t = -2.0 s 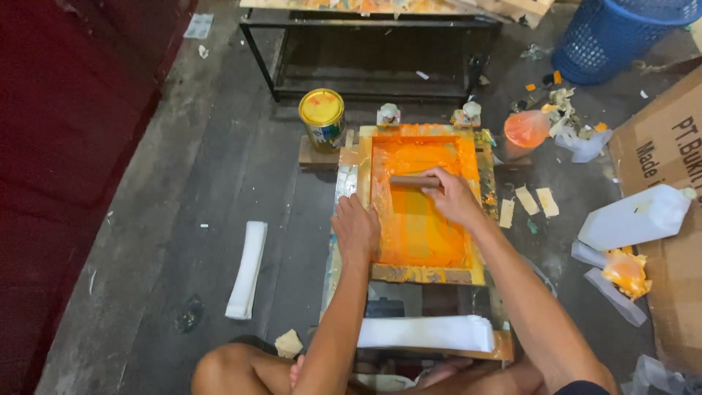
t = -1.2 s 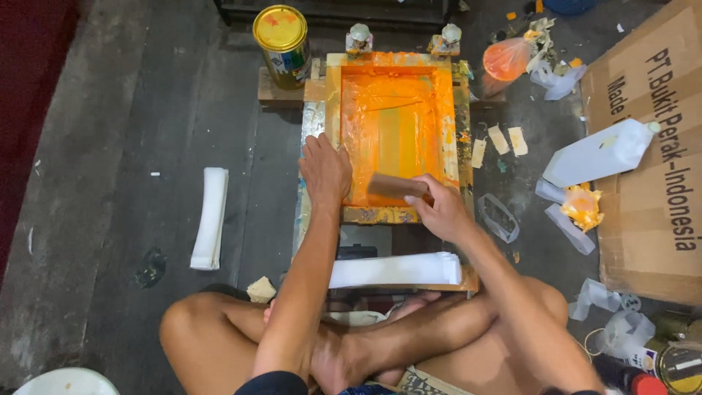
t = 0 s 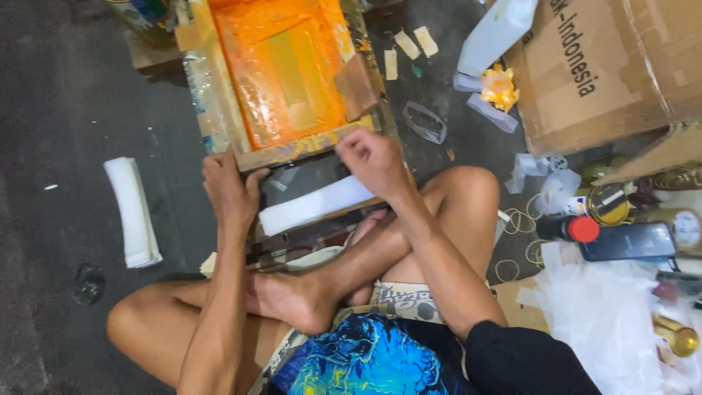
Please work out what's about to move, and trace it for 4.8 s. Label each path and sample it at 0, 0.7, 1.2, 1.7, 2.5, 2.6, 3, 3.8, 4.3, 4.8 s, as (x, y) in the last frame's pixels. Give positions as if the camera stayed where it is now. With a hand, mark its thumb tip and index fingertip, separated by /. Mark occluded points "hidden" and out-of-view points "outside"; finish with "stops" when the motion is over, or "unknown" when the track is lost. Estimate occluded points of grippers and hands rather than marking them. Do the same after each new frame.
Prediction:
wooden printing screen with orange ink: (285, 66) (280, 26) (280, 17) (283, 33) (290, 68) stops
translucent white strip: hidden (305, 110) (304, 116) (284, 166) (184, 178) (146, 198) (103, 200) (120, 205) hidden hidden
left hand: (271, 172)/(237, 149) (218, 92)/(187, 64) (213, 78)/(182, 60) (221, 104)/(185, 87) (189, 183)/(205, 178) (159, 195)/(191, 198) (115, 220)/(120, 231) (114, 206)/(131, 210) (158, 194)/(158, 187) (304, 216)/(299, 199)
right hand: (339, 152)/(343, 150) (335, 172)/(324, 147) (320, 174)/(328, 168) (328, 191)/(323, 182) (234, 198)/(229, 184) (186, 211)/(179, 207) (110, 209)/(126, 195) (118, 203)/(130, 187) (213, 166)/(212, 152) (334, 198)/(334, 183)

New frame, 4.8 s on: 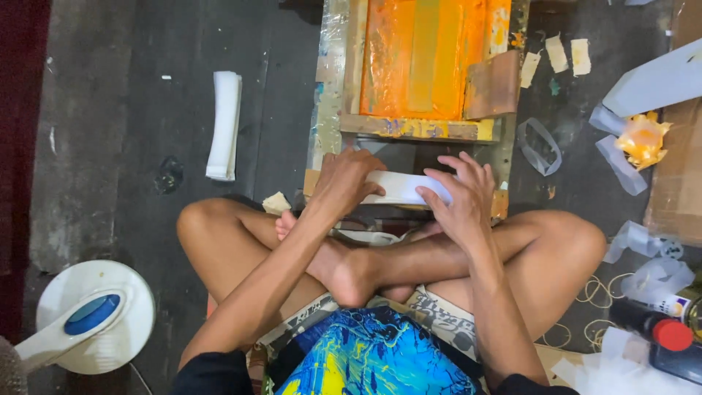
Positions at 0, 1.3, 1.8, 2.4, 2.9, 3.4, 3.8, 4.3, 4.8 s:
wooden printing screen with orange ink: (423, 46) (423, 46) (423, 46) (423, 46) (423, 46) (423, 46) (423, 46) (423, 46) outside
translucent white strip: (404, 188) (419, 164) (411, 160) (494, 167) (471, 163) (424, 163) (414, 177) (436, 203) (418, 102)
left hand: (380, 192)/(382, 173) (382, 175)/(374, 143) (381, 191)/(365, 145) (400, 209)/(406, 177) (405, 210)/(405, 178) (422, 136)/(423, 146) (378, 103)/(384, 112) (357, 138)/(343, 106) (380, 20)/outside
right hand: (418, 187)/(425, 173) (451, 170)/(453, 184) (431, 168)/(426, 172) (503, 174)/(483, 189) (484, 173)/(470, 184) (425, 193)/(420, 192) (433, 227)/(434, 208) (464, 233)/(462, 212) (423, 169)/(419, 161)

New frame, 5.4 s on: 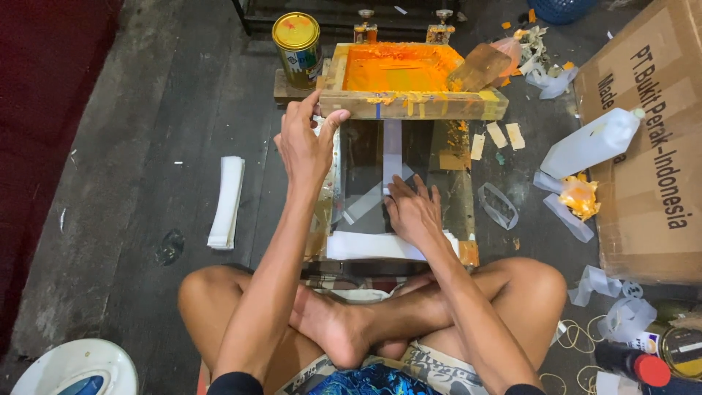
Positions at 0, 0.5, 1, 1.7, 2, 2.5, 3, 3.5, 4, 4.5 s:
brown wooden squeegee: (479, 68) (479, 68) (479, 68) (446, 147) (408, 100) (398, 105) (396, 146) (395, 94) (391, 146) (397, 85)
wooden printing screen with orange ink: (408, 75) (408, 77) (400, 97) (396, 82) stops
left hand: (349, 112)/(318, 93) (349, 114)/(319, 97) (353, 167)/(328, 147) (363, 138)/(338, 137) (355, 112)/(341, 118) (352, 110)/(339, 104) (350, 102)/(334, 100) (350, 107)/(338, 109) (347, 102)/(335, 103) (348, 125)/(337, 127)
right hand: (388, 200)/(391, 187) (389, 199)/(392, 186) (395, 218)/(389, 219) (435, 163)/(454, 160) (411, 119)/(408, 104) (409, 121)/(405, 110) (409, 167)/(402, 160) (404, 112)/(402, 103) (407, 168)/(403, 156) (407, 104)/(405, 95)

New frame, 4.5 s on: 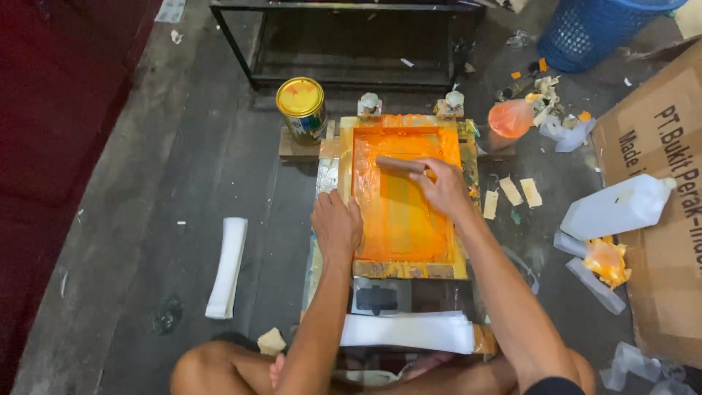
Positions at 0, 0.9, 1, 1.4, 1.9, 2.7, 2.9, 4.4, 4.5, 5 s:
brown wooden squeegee: (401, 166) (401, 240) (406, 211) (404, 186) (404, 239) (404, 223) (402, 241) (399, 212) (403, 171) (398, 227)
left hand: (352, 198)/(340, 197) (346, 186)/(334, 185) (349, 191)/(338, 191) (353, 197)/(341, 198) (351, 182)/(336, 180) (353, 196)/(339, 195) (349, 186)/(334, 182) (348, 190)/(337, 189) stops
right hand: (413, 176)/(411, 166) (419, 238)/(410, 230) (419, 217)/(411, 202) (422, 192)/(414, 182) (422, 241)/(413, 232) (422, 223)/(416, 216) (422, 244)/(414, 238) (417, 221)/(413, 210) (415, 183)/(413, 169) (419, 235)/(408, 226)

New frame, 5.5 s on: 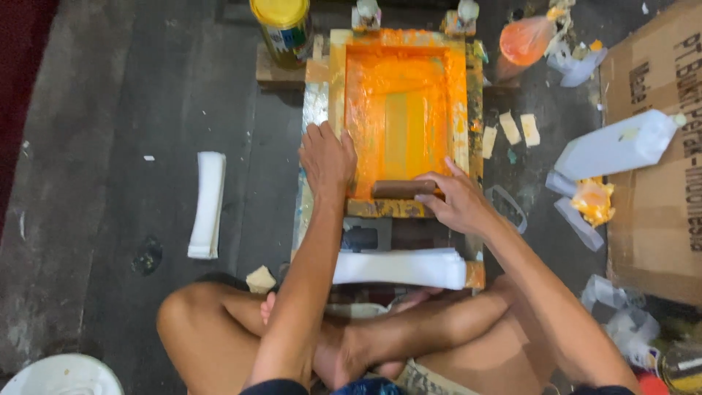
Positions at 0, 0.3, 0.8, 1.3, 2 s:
brown wooden squeegee: (404, 189) (403, 97) (404, 182) (406, 164) (401, 186)
right hand: (423, 196)/(417, 189) (417, 109)/(413, 94) (421, 188)/(414, 179) (422, 173)/(416, 161) (418, 192)/(414, 181)

